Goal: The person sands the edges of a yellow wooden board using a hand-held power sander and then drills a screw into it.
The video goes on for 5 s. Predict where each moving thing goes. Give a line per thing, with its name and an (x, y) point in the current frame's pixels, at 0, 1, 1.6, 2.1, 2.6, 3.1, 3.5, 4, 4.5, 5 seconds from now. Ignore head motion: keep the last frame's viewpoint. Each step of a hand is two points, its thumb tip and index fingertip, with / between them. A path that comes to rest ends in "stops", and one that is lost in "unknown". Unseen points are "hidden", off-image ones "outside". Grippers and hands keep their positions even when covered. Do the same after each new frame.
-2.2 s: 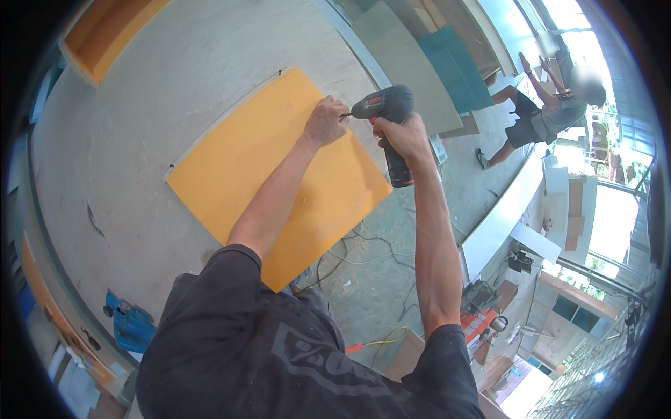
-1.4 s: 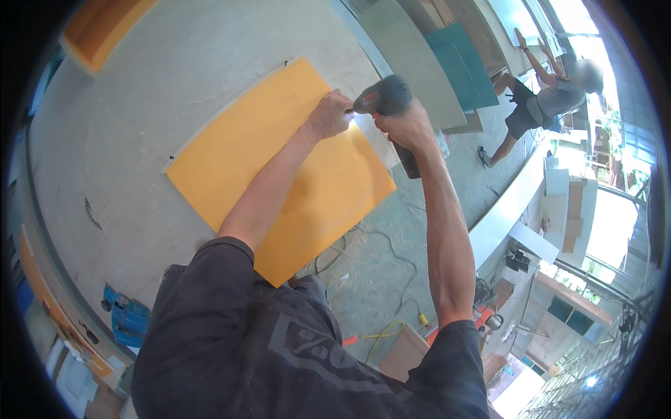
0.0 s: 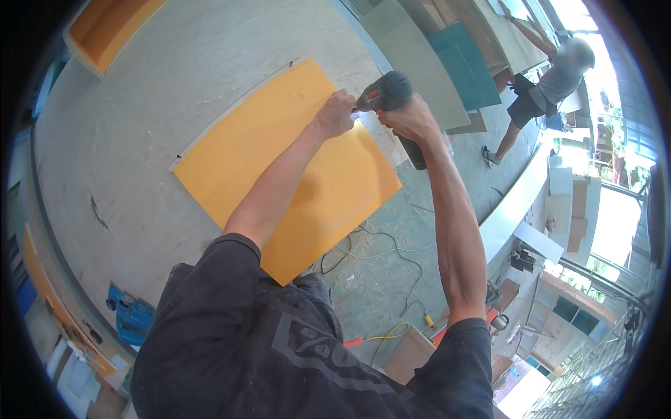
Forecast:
black cordless drill: (390, 101) (419, 259) (376, 297) (375, 293) (369, 280) (272, 303) (167, 272) (126, 317) stops
blue electric planer (power sander): (130, 316) (130, 316) (130, 316) (130, 316) (130, 316) (130, 316) (130, 316) (130, 316) (134, 317) (150, 322)
left hand: (360, 115)/(360, 110) (267, 241)/(261, 210) (253, 261)/(267, 225) (260, 255)/(273, 220) (258, 248)/(264, 219) (222, 328)/(214, 314) (190, 351)/(190, 348) (171, 354)/(174, 356) (135, 354)/(136, 358) (102, 325)/(98, 314)
right hand: (386, 117)/(387, 104) (407, 260)/(411, 254) (370, 298)/(372, 296) (366, 301)/(378, 290) (356, 306)/(363, 295) (269, 342)/(267, 315) (165, 315)/(145, 288) (127, 344)/(110, 323) (125, 339)/(117, 326) (147, 337)/(152, 321)

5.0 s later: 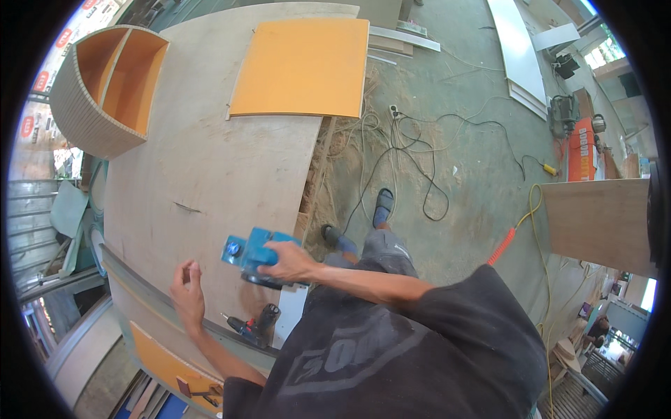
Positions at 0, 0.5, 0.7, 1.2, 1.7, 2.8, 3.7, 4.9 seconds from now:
blue electric planer (power sander): (264, 258) (409, 176) (410, 169) (371, 154) (369, 154) (372, 134) (374, 99) (378, 57)
left hand: (197, 263)/(195, 262) (288, 94)/(278, 92) (311, 71)/(288, 62) (314, 65)/(289, 56) (312, 67)/(286, 58) (308, 74)/(286, 63) (306, 81)/(285, 68) (308, 86)/(288, 71)
right hand: (261, 268)/(265, 251) (407, 174)/(412, 180) (429, 158)/(423, 171) (401, 146)/(392, 159) (396, 150)/(391, 161) (401, 127)/(394, 140) (404, 88)/(398, 101) (408, 40)/(401, 50)

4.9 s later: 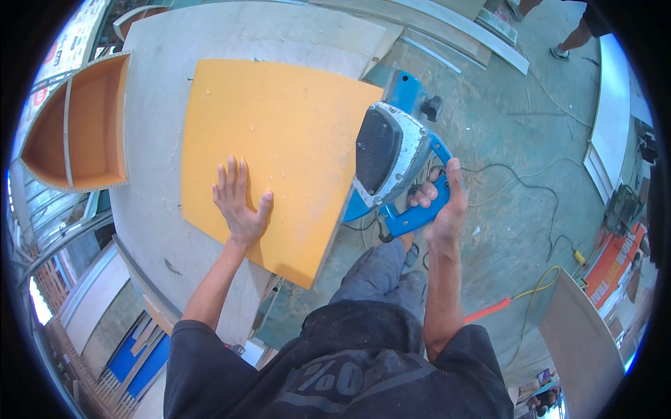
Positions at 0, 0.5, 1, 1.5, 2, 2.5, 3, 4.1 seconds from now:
blue electric planer (power sander): (396, 153) (424, 116) (434, 262) (380, 278) (342, 280) (343, 276) (351, 272) (396, 211)
left hand: (270, 193)/(243, 163) (268, 187)/(242, 159) (269, 178)/(243, 152) (267, 171)/(240, 146) (272, 173)/(243, 145) (269, 181)/(241, 153) (261, 206)/(232, 179) (252, 241)/(220, 213)
right hand: (460, 161)/(435, 176) (482, 112)/(461, 126) (426, 252)/(437, 257) (412, 282)/(399, 288) (374, 292)/(365, 293) (378, 289)/(367, 292) (389, 287)/(375, 292) (465, 218)/(440, 226)

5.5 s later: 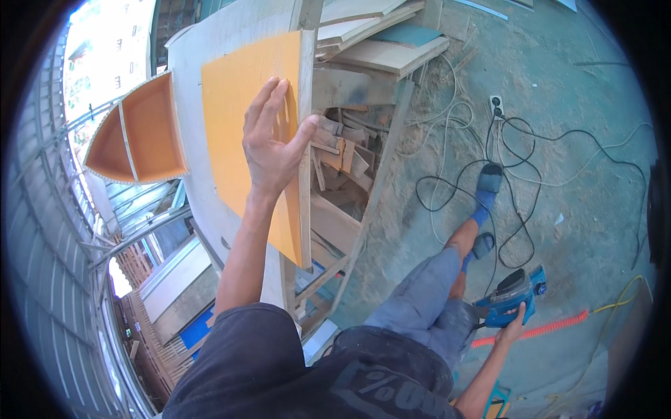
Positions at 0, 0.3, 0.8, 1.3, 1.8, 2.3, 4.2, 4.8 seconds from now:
blue electric planer (power sander): (512, 297) (519, 284) (518, 285) (514, 296) (515, 296) (515, 295) (515, 271) (485, 257)
left hand: (314, 118)/(285, 81) (313, 59)/(290, 31) (314, 67)/(281, 33) (308, 255)/(280, 222) (304, 244)/(274, 212) (307, 192)/(279, 154) (232, 175)/(224, 157) (244, 161)/(228, 146)
right hand: (524, 303)/(519, 307) (529, 289)/(523, 294) (526, 288)/(523, 291) (521, 298)/(519, 299) (527, 296)/(523, 298) (530, 294)/(524, 298) (522, 282)/(523, 290) (494, 308)/(496, 291)

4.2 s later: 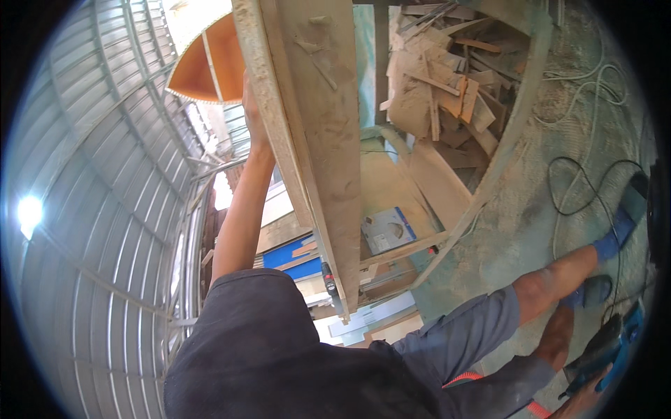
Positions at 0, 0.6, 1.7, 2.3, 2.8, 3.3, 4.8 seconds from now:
blue electric planer (power sander): (610, 352) hidden (105, 227) (132, 158) (80, 63) hidden hidden
left hand: (255, 73)/(263, 56) (283, 58)/(277, 46) (299, 56)/(287, 41) (296, 63)/(285, 46) (300, 71)/(287, 51) (305, 79)/(289, 55) (311, 63)/(295, 46)

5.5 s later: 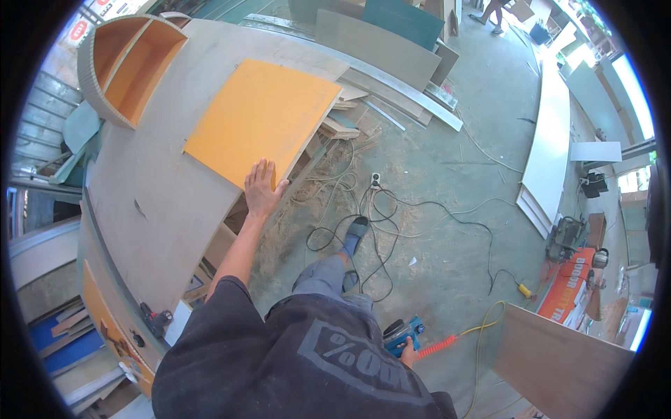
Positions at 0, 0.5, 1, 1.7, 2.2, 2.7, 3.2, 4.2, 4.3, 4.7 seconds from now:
yellow wooden board: (262, 118) (262, 118) (262, 118) (262, 118) (262, 118) (262, 118) (262, 126) (462, 203) (426, 217) (348, 143)
blue electric planer (power sander): (402, 336) (400, 344) (381, 334) (144, 262) (146, 261) (126, 234) stops
left hand: (287, 181)/(272, 162) (288, 236)/(271, 220) (276, 306)/(271, 302) (157, 261)/(165, 268) (132, 253)/(140, 254) (168, 200)/(171, 207) (219, 122)/(210, 114) (361, 176)/(359, 170) (353, 178)/(349, 168) (295, 170)/(307, 166)
right hand: (409, 336)/(407, 339) (405, 339)/(401, 341) (394, 333)/(396, 336) (204, 275)/(218, 264) (151, 280)/(153, 269) (220, 208)/(225, 221) (306, 147)/(301, 156) (516, 266)/(532, 298) (479, 211)/(516, 263) (380, 112)/(445, 93)

